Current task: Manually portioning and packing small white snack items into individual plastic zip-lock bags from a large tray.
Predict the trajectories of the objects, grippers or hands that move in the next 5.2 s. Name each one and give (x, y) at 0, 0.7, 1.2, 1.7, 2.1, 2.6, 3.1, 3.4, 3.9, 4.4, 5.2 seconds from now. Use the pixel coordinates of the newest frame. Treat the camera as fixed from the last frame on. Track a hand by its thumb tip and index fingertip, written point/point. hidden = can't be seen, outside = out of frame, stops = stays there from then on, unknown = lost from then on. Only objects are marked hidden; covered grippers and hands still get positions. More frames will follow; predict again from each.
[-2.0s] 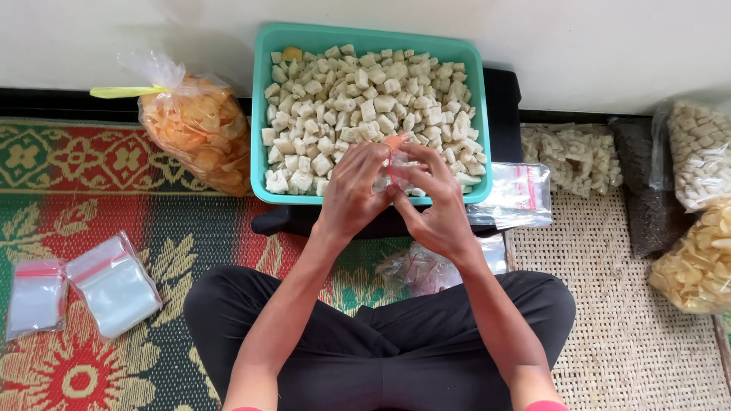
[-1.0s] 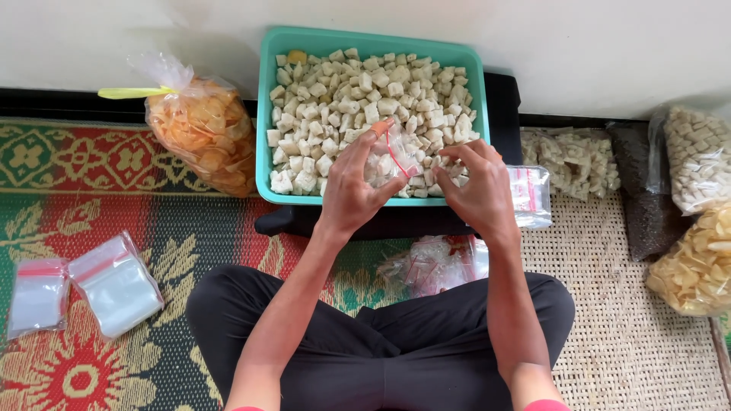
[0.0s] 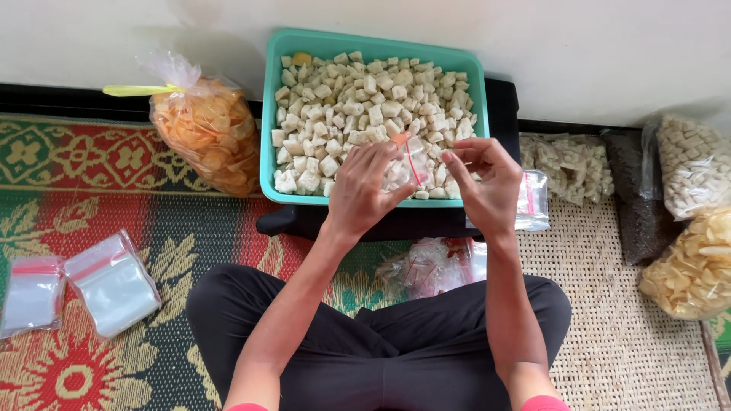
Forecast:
small white snack cube: hidden hidden hidden hidden hidden hidden (456, 182) (453, 160) (436, 155) hidden hidden
left hand: (421, 179)/(402, 155) (430, 176)/(405, 149) (405, 173)/(402, 155) (410, 173)/(404, 151) (412, 168)/(401, 144) (421, 169)/(400, 146) (418, 171)/(398, 147) (420, 173)/(398, 147) (420, 169)/(402, 154) (426, 168)/(403, 152) (419, 166)/(401, 147)
right hand: (444, 154)/(454, 143) (406, 181)/(411, 163) (396, 187)/(393, 170) (394, 188)/(386, 178) (422, 172)/(417, 151) (434, 177)/(442, 167) (440, 172)/(442, 170) (457, 158)/(455, 155) (446, 158)/(447, 150) (411, 171)/(416, 155) (414, 171)/(415, 168)

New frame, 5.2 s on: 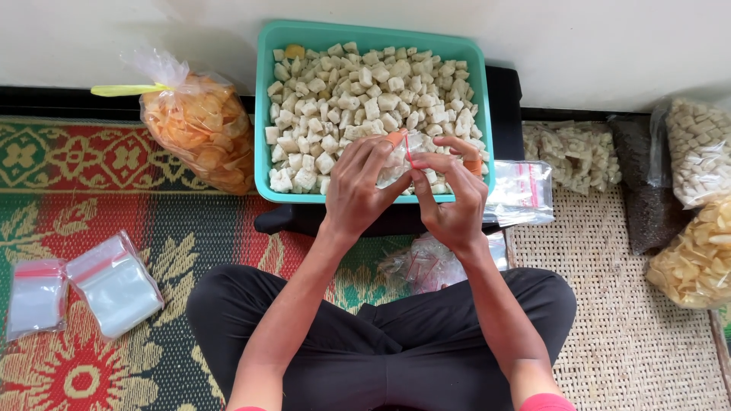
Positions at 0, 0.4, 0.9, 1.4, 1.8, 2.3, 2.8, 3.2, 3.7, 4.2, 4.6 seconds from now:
small white snack cube: hidden hidden (473, 150) (420, 156) hidden hidden hidden hidden hidden hidden hidden
right hand: (411, 168)/(411, 166) (458, 145)/(460, 140) (472, 154)/(468, 137) (424, 166)/(431, 155) (405, 179)/(411, 158) (405, 171)/(397, 163) (412, 167)/(408, 171) (406, 173)/(405, 166) (420, 164)/(418, 155) (441, 142)/(442, 127) (430, 145)/(432, 138)

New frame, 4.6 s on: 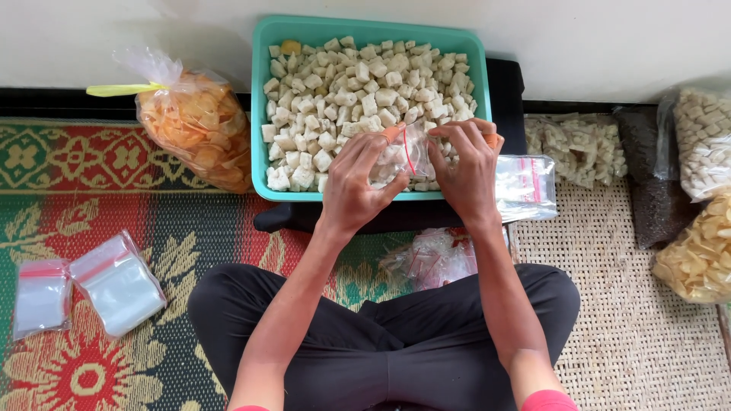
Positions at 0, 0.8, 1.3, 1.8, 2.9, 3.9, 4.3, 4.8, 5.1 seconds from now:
small clear zip-lock bag with red seal: (400, 155) (398, 154) (395, 155) (412, 152) (409, 155) (419, 153) (407, 154) (399, 157) (401, 158)
left hand: (406, 162)/(397, 143) (410, 163)/(400, 141) (412, 161)/(398, 144) (422, 180)/(401, 142) (414, 179)/(398, 113) (401, 187)/(374, 103) (402, 172)/(383, 100) (397, 167)/(385, 106) (399, 162)/(390, 135)
right hand: (428, 140)/(430, 133) (459, 142)/(459, 132) (409, 163)/(414, 156) (431, 155)/(436, 155) (436, 156)/(435, 154) (456, 152)/(450, 150) (440, 162)/(437, 163) (438, 170)/(430, 177) (432, 168)/(427, 171)

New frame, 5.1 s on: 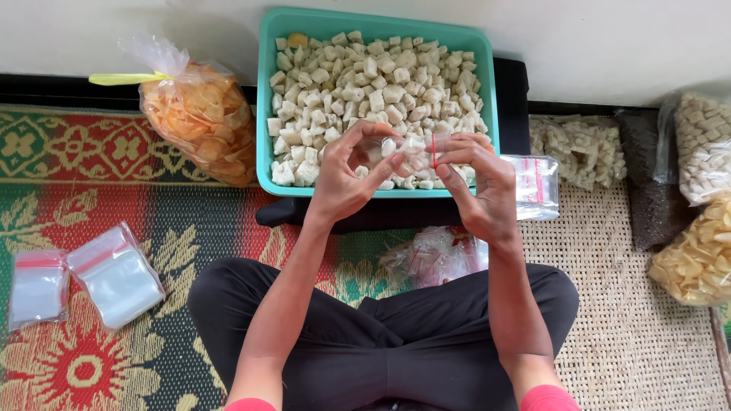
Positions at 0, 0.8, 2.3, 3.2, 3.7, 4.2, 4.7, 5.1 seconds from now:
small white snack cube: hidden hidden hidden (462, 124) (434, 148) hidden hidden hidden
left hand: (407, 158)/(398, 130) (399, 150)/(373, 86) (421, 159)/(399, 138) (428, 169)/(410, 139) (435, 169)/(412, 146) (429, 164)/(405, 144) (428, 163)/(409, 145) (419, 155)/(402, 134)
right hand: (440, 164)/(435, 167) (430, 167)/(426, 167) (461, 146)/(452, 138) (463, 135)/(471, 113) (438, 158)/(443, 149) (415, 176)/(421, 154) (415, 168)/(407, 159) (422, 158)/(420, 149)

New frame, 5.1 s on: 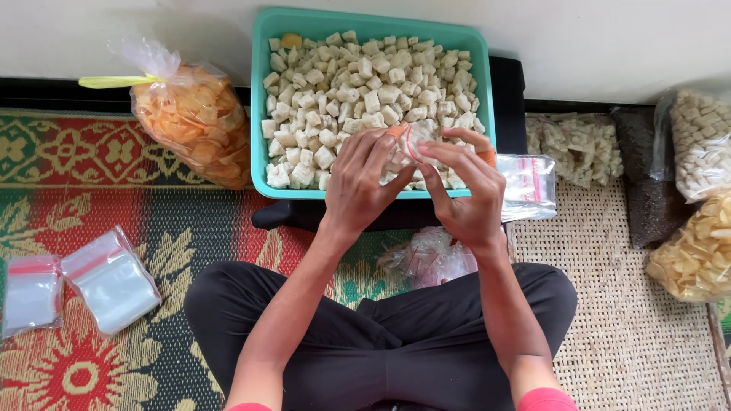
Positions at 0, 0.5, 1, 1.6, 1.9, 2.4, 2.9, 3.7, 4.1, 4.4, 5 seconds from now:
small white snack cube: hidden hidden hidden hidden hidden (445, 134) (418, 156) hidden hidden hidden hidden
left hand: (417, 158)/(400, 136) (417, 161)/(398, 139) (414, 160)/(402, 137) (416, 163)/(406, 135) (418, 166)/(407, 139) (421, 166)/(410, 139) (421, 164)/(406, 144) (429, 167)/(403, 144) (425, 165)/(402, 144) (433, 171)/(406, 145) (433, 182)/(415, 136)
right hand: (420, 161)/(418, 152) (428, 157)/(431, 146) (428, 162)/(435, 153) (424, 156)/(426, 142) (427, 156)/(433, 147) (443, 142)/(453, 129) (422, 166)/(428, 155) (427, 157)/(427, 153) (418, 166)/(418, 160) (419, 165)/(418, 164) (423, 169)/(421, 170)

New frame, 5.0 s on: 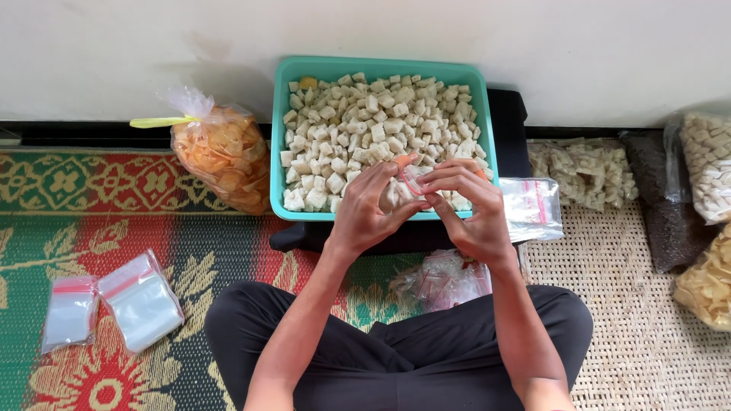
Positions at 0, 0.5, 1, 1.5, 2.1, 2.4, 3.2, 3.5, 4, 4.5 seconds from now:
left hand: (433, 203)/(415, 162) (433, 202)/(412, 179) (414, 184)/(409, 184) (413, 185)/(406, 169) (433, 200)/(415, 153) (430, 199)/(412, 151) (419, 190)/(401, 152) (427, 197)/(409, 156) (428, 193)/(409, 159) (417, 185)/(401, 155)
right hand: (423, 191)/(421, 192) (427, 186)/(425, 188) (418, 186)/(424, 181) (421, 184)/(431, 184) (432, 189)/(437, 184) (432, 192)/(438, 172) (431, 190)/(433, 183) (428, 191)/(428, 187) (430, 187)/(429, 185) (422, 188)/(421, 181)

